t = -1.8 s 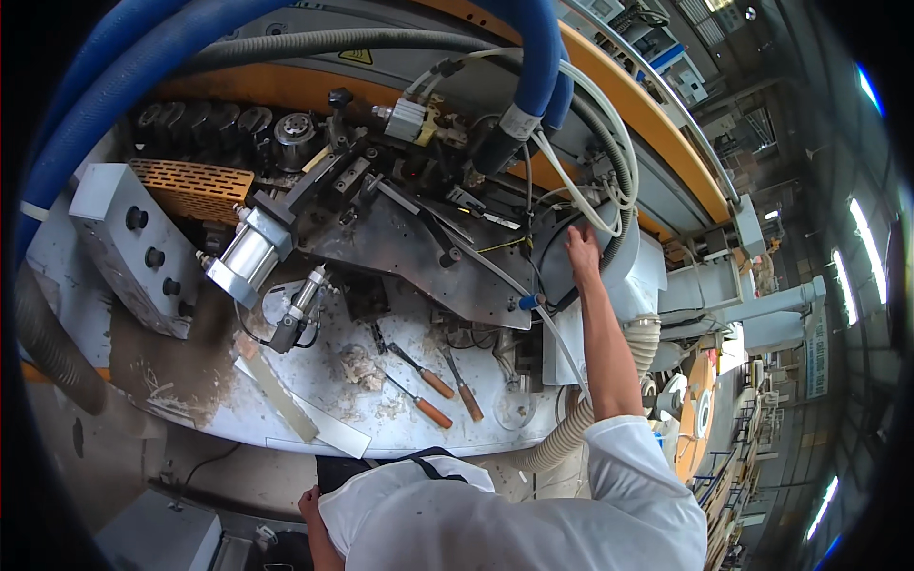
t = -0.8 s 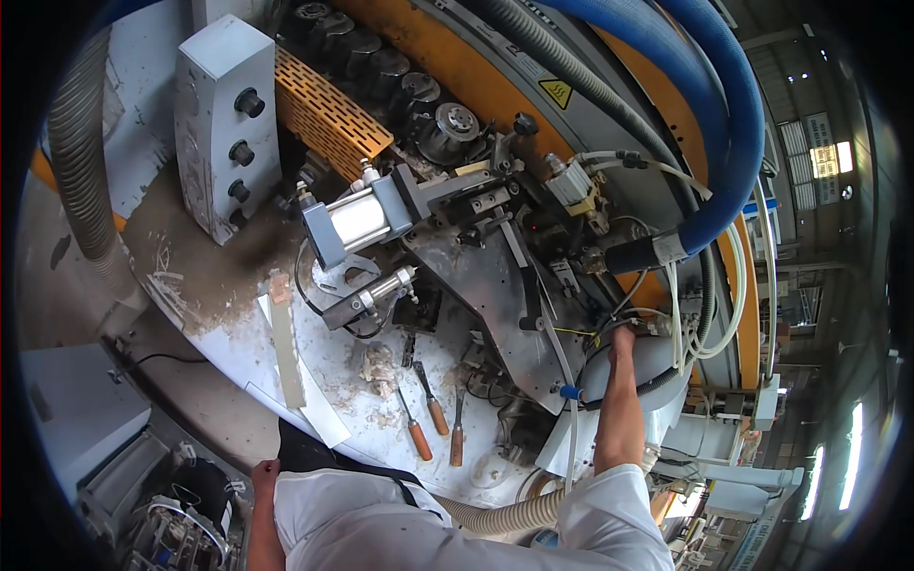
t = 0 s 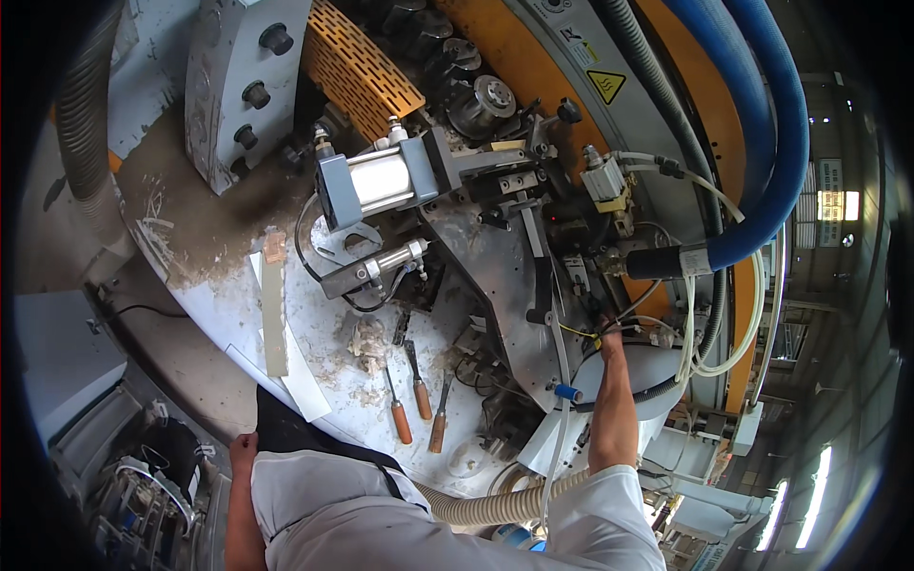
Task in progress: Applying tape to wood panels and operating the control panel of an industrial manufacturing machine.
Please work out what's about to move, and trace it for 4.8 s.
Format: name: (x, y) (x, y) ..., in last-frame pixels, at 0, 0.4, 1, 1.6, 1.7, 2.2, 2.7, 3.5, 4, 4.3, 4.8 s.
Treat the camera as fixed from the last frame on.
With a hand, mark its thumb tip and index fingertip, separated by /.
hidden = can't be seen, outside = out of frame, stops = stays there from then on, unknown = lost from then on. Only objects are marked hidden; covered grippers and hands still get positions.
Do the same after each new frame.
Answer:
left hand: (253, 432)/(252, 438) (254, 434)/(254, 438) (254, 434)/(254, 439) (254, 433)/(254, 439) (254, 433)/(253, 440) (256, 435)/(256, 440) (268, 449)/(275, 456) (274, 467)/(283, 481) stops
right hand: (599, 318)/(600, 307) (601, 316)/(600, 307) (601, 318)/(601, 307) (601, 315)/(602, 304) (602, 315)/(603, 305) (620, 318)/(612, 312) (613, 315)/(619, 301) (609, 313)/(613, 298) (626, 313)/(621, 298) (616, 313)/(621, 299) (612, 314)/(617, 299)

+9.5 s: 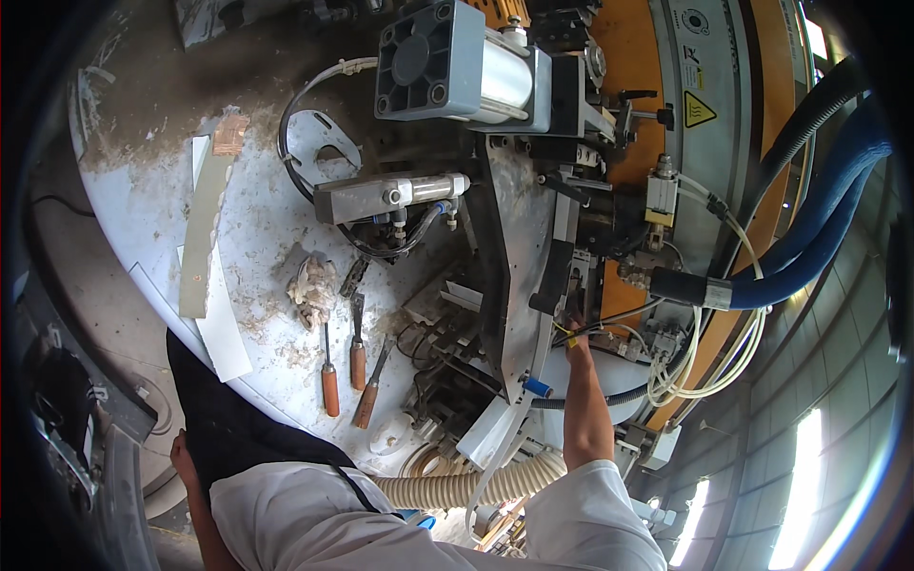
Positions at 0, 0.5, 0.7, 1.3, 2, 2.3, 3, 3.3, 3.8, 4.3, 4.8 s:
left hand: (177, 427)/(190, 442) (176, 427)/(190, 440) (176, 429)/(190, 440) (176, 426)/(190, 439) (175, 417)/(188, 431) (171, 410)/(181, 426) (154, 415)/(156, 411) (118, 395)/(122, 400) (96, 363)/(100, 373) stops
right hand: (569, 318)/(573, 302) (572, 318)/(573, 308) (575, 319)/(572, 319) (578, 318)/(572, 317) (580, 337)/(580, 330) (573, 386)/(584, 375) (362, 435)/(357, 426) (350, 452)/(346, 448) (287, 484)/(287, 479) (282, 487)/(280, 484) (284, 489)/(281, 487)

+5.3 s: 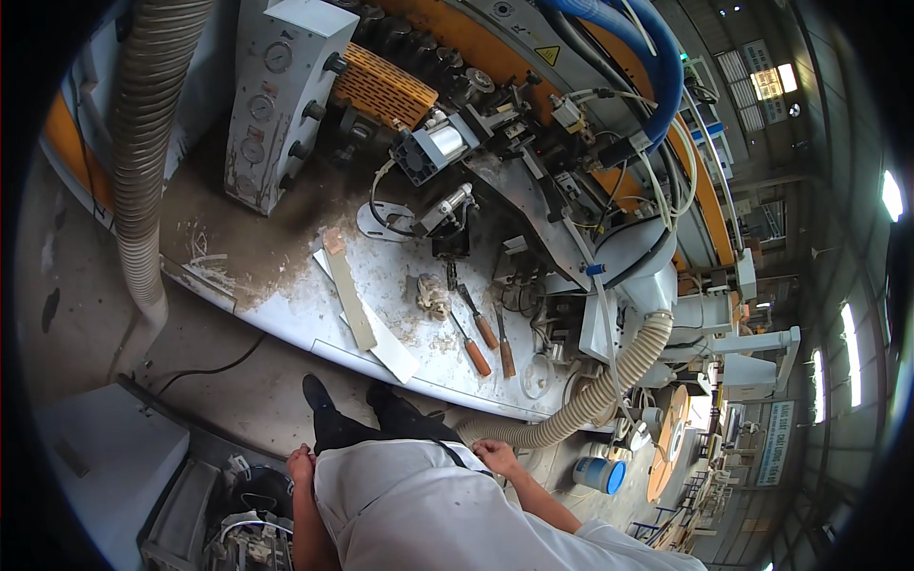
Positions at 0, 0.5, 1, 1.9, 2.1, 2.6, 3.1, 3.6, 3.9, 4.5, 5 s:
left hand: (301, 440)/(307, 448) (302, 439)/(307, 447) (300, 438)/(305, 446) (293, 439)/(297, 446) (291, 432)/(293, 440) (329, 398)/(323, 403) (424, 380)/(412, 379) (466, 418)/(454, 412) (494, 437)/(488, 439) (562, 486)/(560, 486) (587, 488)/(585, 487)
right hand: (475, 447)/(473, 449) (474, 446)/(473, 447) (472, 446)/(471, 448) (467, 465)/(464, 465) (465, 477)/(460, 477) (454, 516)/(444, 520) (415, 539)/(405, 538) (399, 540)/(394, 536) (442, 554)/(439, 552) (508, 563)/(504, 562) (557, 555)/(553, 552)

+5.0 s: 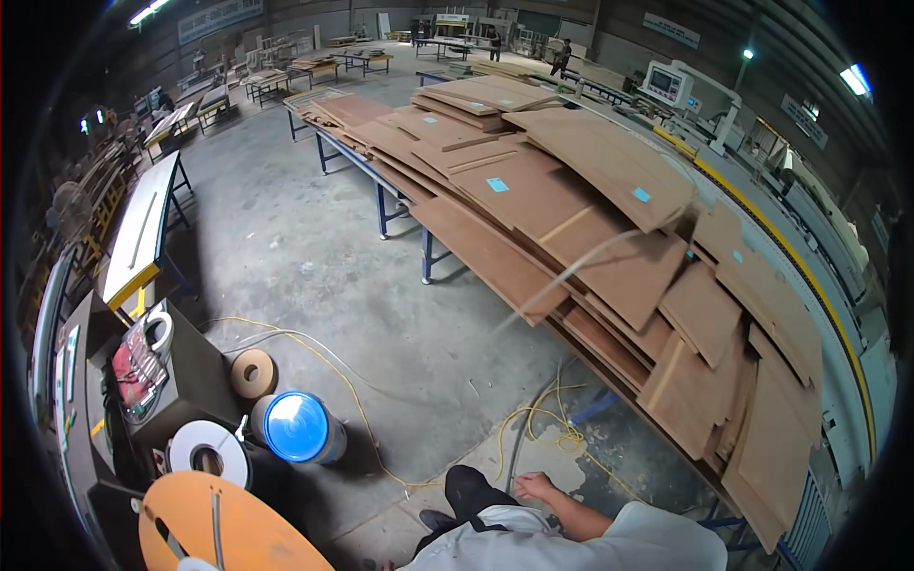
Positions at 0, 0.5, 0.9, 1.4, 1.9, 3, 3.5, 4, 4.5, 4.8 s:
left hand: (390, 558)/(391, 558) (320, 432)/(331, 438) (280, 356)/(293, 361) (222, 374)/(233, 374) (234, 313)/(238, 319) (95, 316)/(92, 322) (90, 329)/(89, 344) (91, 321)/(85, 330) (86, 315)/(82, 325) (67, 340)/(67, 348)
right hand: (514, 483)/(511, 486) (511, 436)/(513, 443) (398, 354)/(396, 362) (318, 267)/(322, 274) (301, 235)/(304, 238) (185, 253)/(190, 256) (166, 266)/(171, 267) (139, 275)/(143, 277) (121, 295)/(125, 295) (104, 308)/(108, 309)

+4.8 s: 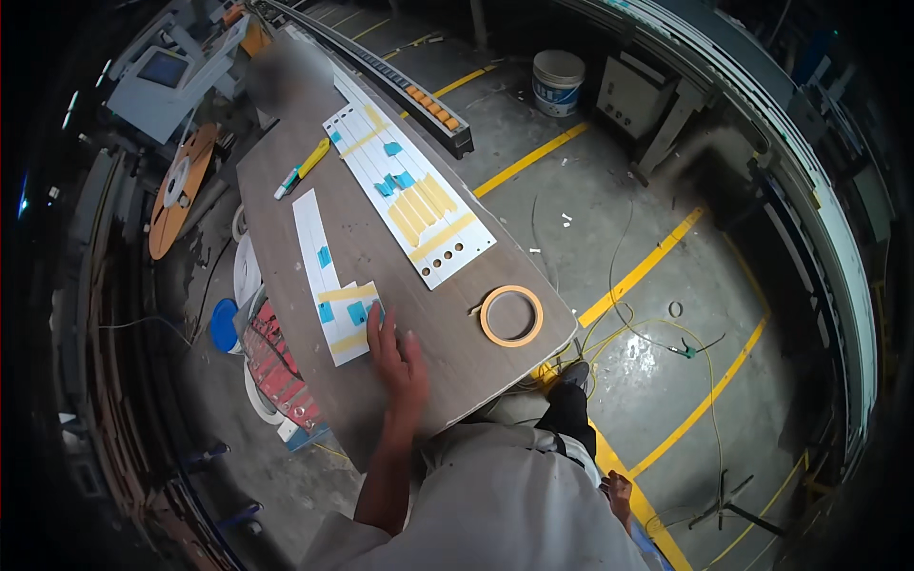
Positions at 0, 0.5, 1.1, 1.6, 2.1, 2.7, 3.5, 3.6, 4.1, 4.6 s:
left hand: (416, 339)/(393, 315) (420, 197)/(378, 208) (399, 153)/(372, 172) (416, 87)/(398, 96) (374, 70)/(361, 82) (311, 123)/(305, 143) (300, 171)/(303, 183) stops
right hand: (614, 471)/(608, 471) (707, 400)/(701, 404) (681, 253)/(678, 260) (630, 173)/(633, 179) (535, 57)/(540, 63) (435, 62)/(438, 67) (328, 57)/(327, 56) stops

